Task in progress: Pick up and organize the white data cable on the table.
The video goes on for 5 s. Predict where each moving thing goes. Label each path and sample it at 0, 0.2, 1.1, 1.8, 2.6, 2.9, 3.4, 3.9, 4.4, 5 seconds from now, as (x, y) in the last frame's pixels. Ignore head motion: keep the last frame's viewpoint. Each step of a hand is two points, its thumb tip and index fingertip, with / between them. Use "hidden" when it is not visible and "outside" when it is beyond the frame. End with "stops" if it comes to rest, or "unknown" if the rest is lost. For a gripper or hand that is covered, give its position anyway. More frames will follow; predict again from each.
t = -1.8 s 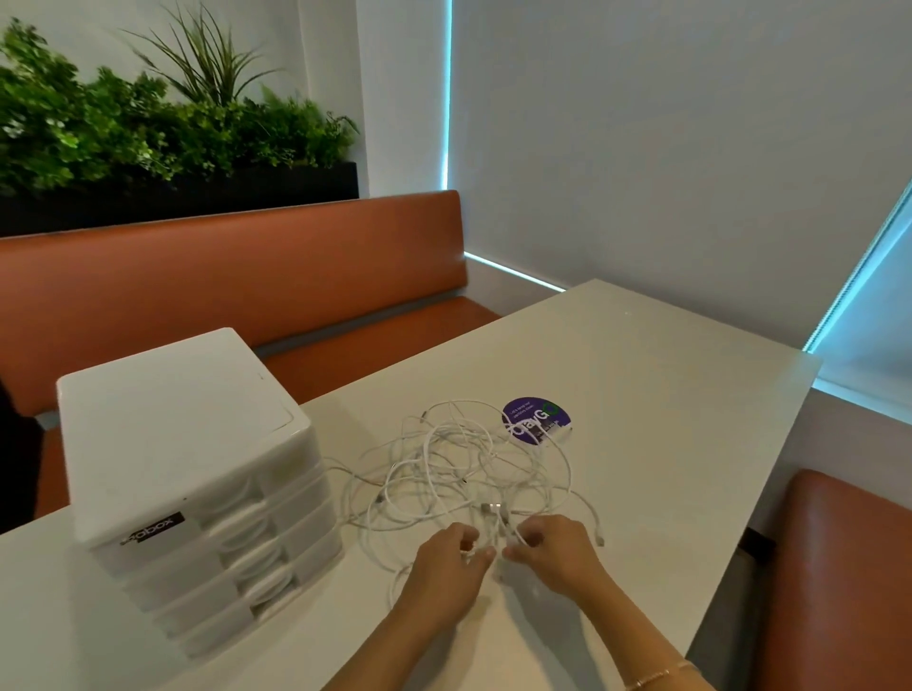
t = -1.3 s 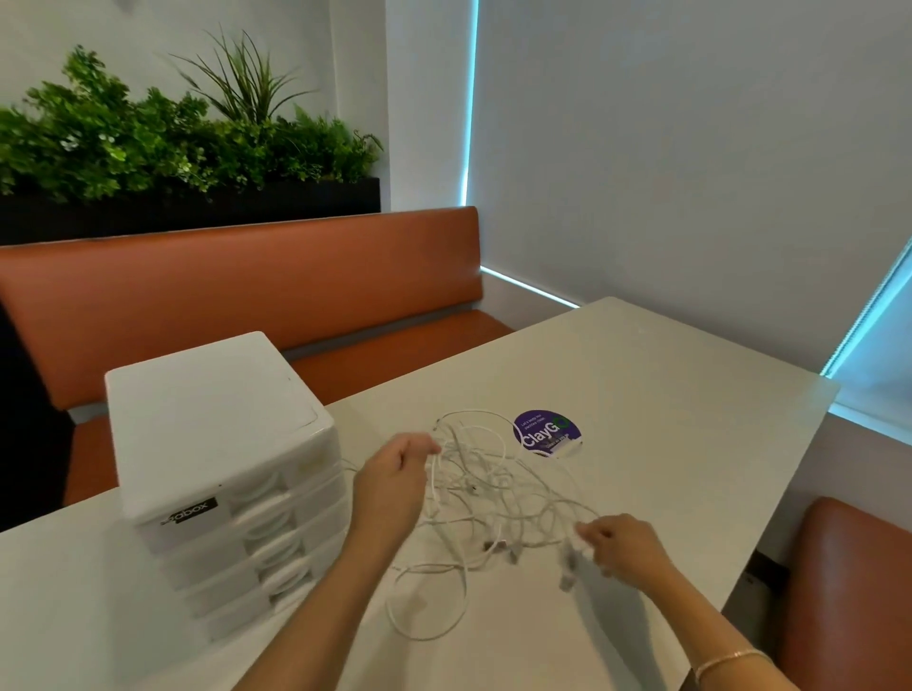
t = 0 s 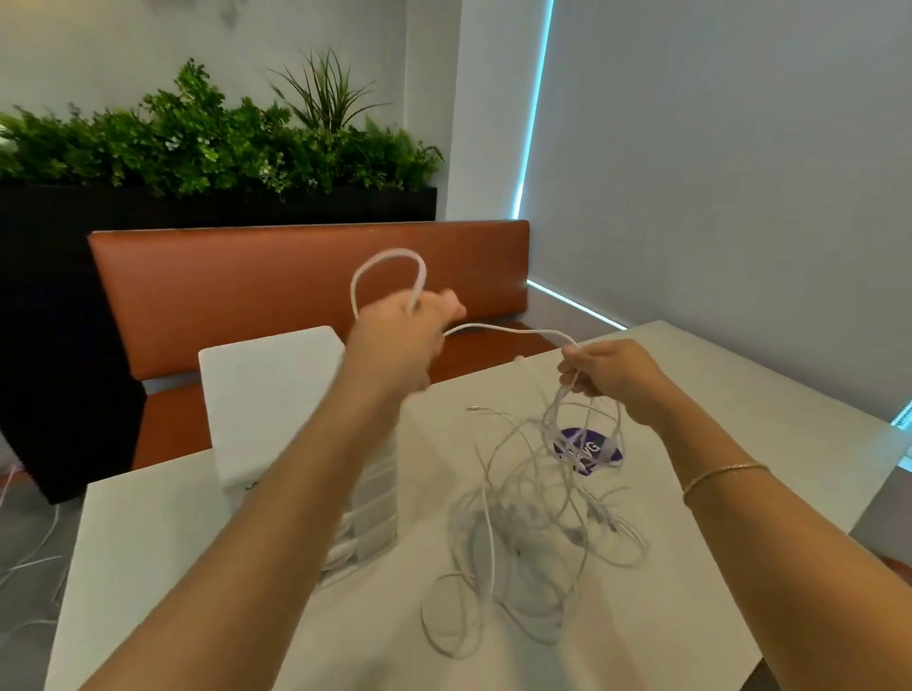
bunch of white data cables: (542, 492) (522, 495) (490, 550) (504, 567) (532, 626) (545, 605) (495, 564) (535, 626) (512, 612) (502, 602)
left hand: (449, 292)/(461, 316) (543, 407)/(522, 413) (444, 528)/(426, 524) (517, 449)/(505, 459) (623, 556)/(608, 488) (568, 551)/(543, 543) (544, 400)/(514, 408) (625, 503)/(628, 506) (478, 504)/(475, 500) (503, 422)/(518, 432)
right hand: (563, 344)/(557, 367) (557, 311)/(546, 345) (721, 196)/(693, 225) (639, 357)/(636, 376) (679, 225)/(640, 273) (720, 269)/(708, 316) (783, 462)/(805, 465) (583, 415)/(569, 451) (585, 505)/(586, 531) (573, 466)/(556, 484)

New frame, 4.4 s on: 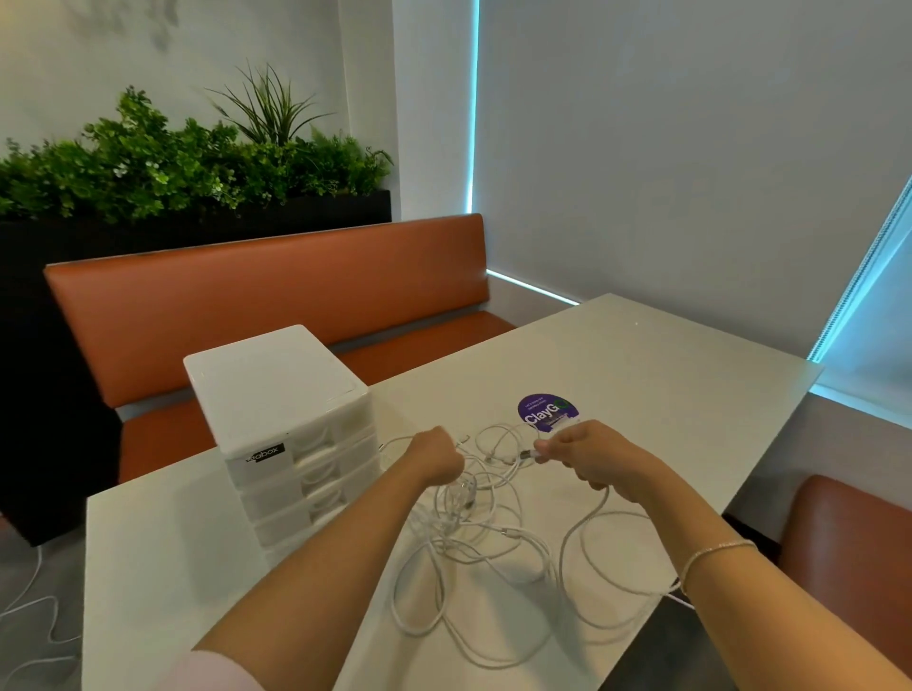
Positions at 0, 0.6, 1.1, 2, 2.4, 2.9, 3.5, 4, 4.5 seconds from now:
bunch of white data cables: (484, 534) (474, 523) (469, 533) (467, 530) (467, 549) (455, 535) (467, 540) (451, 525) (457, 554)
left hand: (450, 458)/(448, 457) (460, 382)/(474, 388) (478, 440)/(488, 443) (465, 394)/(488, 395) (474, 436)/(469, 425) (446, 439)/(452, 445) (446, 436)/(449, 441) (433, 483)/(428, 492) (447, 458)/(446, 463)
right hand: (533, 439)/(537, 461) (522, 411)/(508, 426) (526, 357)/(507, 369) (460, 377)/(466, 399) (484, 391)/(511, 407) (612, 321)/(609, 342) (512, 359)/(524, 376) (582, 359)/(584, 375) (479, 426)/(487, 448)

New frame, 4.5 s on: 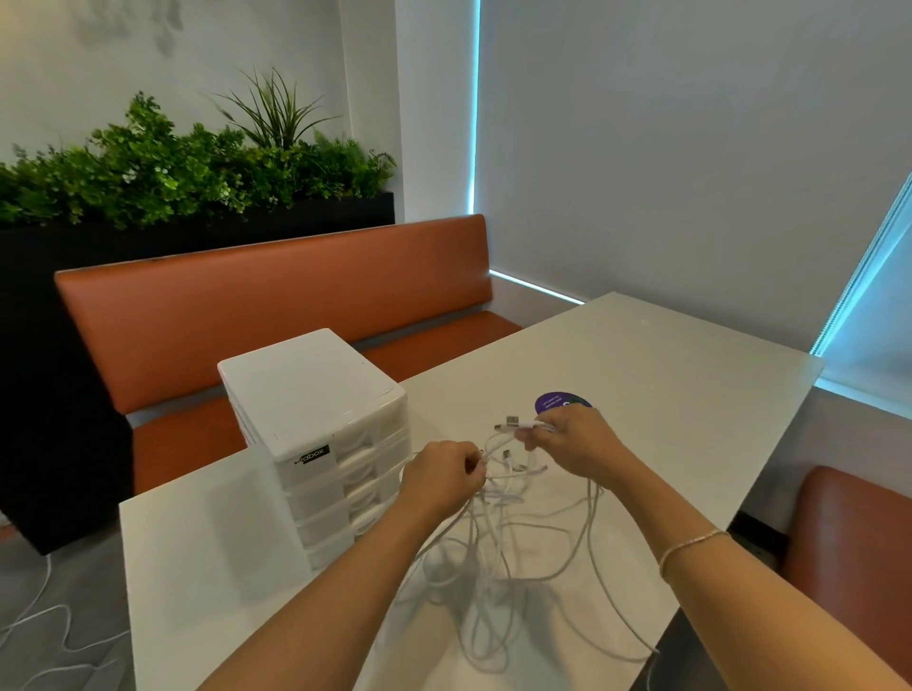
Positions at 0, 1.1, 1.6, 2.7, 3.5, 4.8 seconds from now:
bunch of white data cables: (499, 549) (506, 550) (535, 529) (500, 556) (496, 557) (501, 538)
left hand: (483, 456)/(480, 461) (495, 454)/(486, 436) (511, 435)/(512, 435) (524, 437)/(522, 420) (504, 403)/(510, 403) (510, 374)/(525, 380)
right hand: (517, 424)/(524, 445) (592, 438)/(602, 460) (588, 433)/(587, 441) (527, 434)/(516, 461) (533, 442)/(529, 451) (509, 366)/(523, 404)

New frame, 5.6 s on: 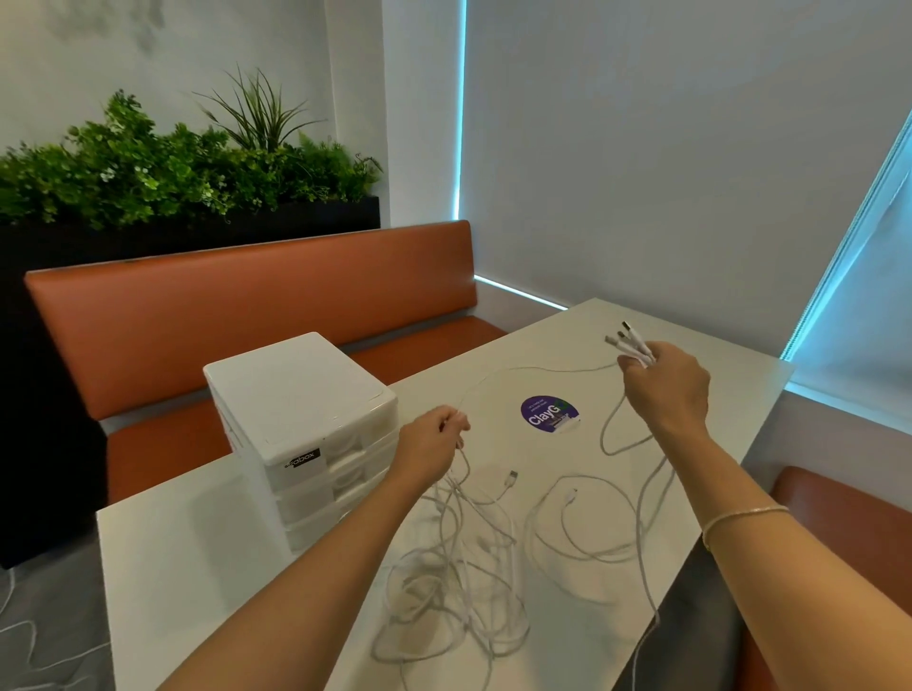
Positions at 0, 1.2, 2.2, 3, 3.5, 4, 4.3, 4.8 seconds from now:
bunch of white data cables: (492, 549) (483, 564) (491, 547) (502, 565) (492, 568) (523, 559) (532, 570) (526, 580)
left hand: (458, 409)/(467, 423) (437, 501)/(441, 520) (483, 467)/(491, 474) (472, 478)/(464, 496) (467, 465)/(459, 485) (443, 514)/(446, 515) (482, 469)/(487, 460) (532, 460)/(523, 448)
right hand: (634, 346)/(631, 364) (629, 339)/(629, 366) (535, 368)/(533, 380) (563, 389)/(567, 397) (552, 442)/(579, 463) (572, 455)/(568, 472) (561, 455)/(561, 467) (536, 434)/(526, 446)

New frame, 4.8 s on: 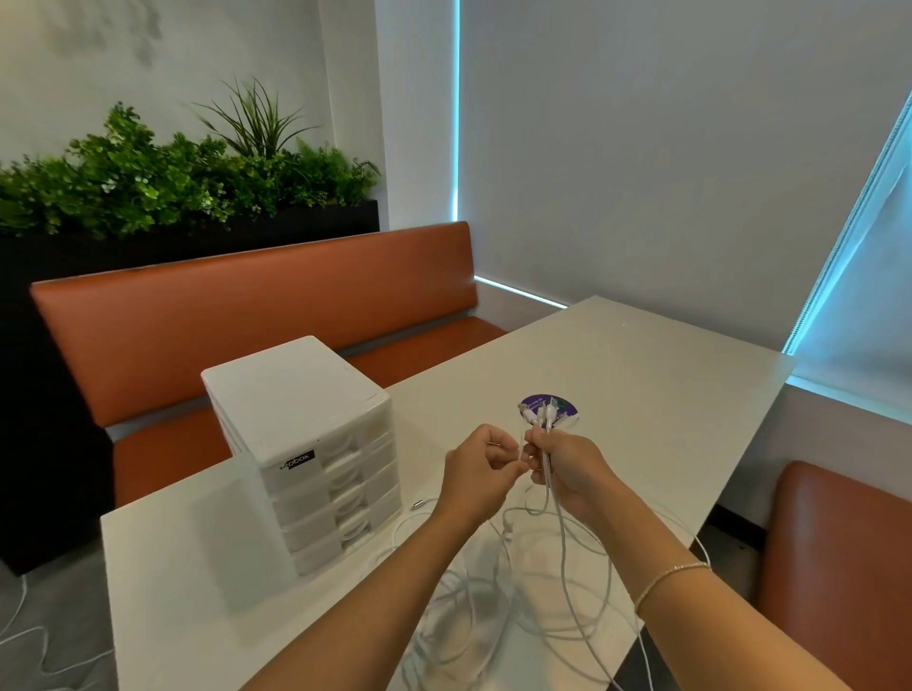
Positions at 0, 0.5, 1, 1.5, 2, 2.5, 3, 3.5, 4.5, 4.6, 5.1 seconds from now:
bunch of white data cables: (520, 577) (503, 565) (477, 552) (495, 566) (499, 572) (509, 583) (505, 583) (507, 593) (508, 425) (514, 404) (501, 308)
left hand: (525, 458)/(516, 446) (495, 482)/(504, 473) (450, 458)/(464, 469) (480, 445)/(488, 459) (416, 547)/(428, 537) (458, 481)/(456, 495) (517, 458)/(510, 456) (479, 422)/(521, 444) (183, 352)/(207, 396) (197, 356)/(218, 399) (261, 368)/(274, 407)
right hand: (529, 433)/(519, 444) (554, 385)/(535, 396) (549, 363)/(553, 374) (508, 414)/(519, 436) (565, 448)/(583, 461) (561, 450)/(558, 461) (506, 439)/(495, 470) (471, 457)/(465, 492) (623, 409)/(623, 409) (620, 365)/(622, 364) (576, 207)/(594, 232)

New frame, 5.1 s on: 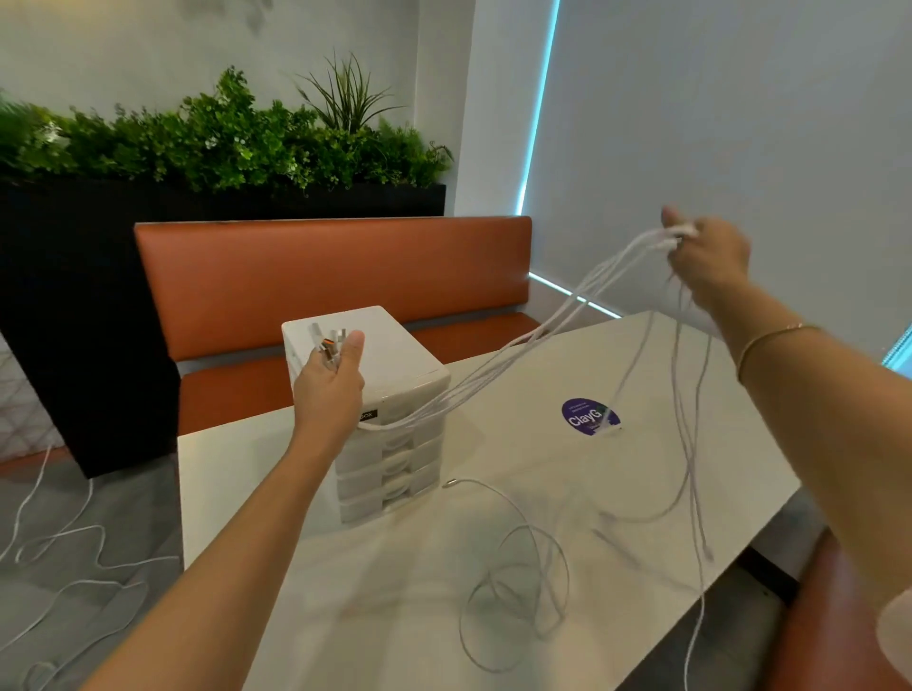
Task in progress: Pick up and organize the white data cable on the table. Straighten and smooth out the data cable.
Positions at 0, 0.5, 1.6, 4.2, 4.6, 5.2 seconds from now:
bunch of white data cables: (577, 306) (553, 422) (536, 469) (499, 515) (541, 528) (556, 545)
left hand: (352, 327)/(357, 364) (408, 330)/(406, 359) (391, 340)/(406, 385) (274, 457)/(308, 493) (297, 495)/(338, 531) (391, 550)/(388, 559)
right hand: (668, 218)/(680, 245) (584, 306)/(600, 280) (608, 436)/(665, 423) unknown

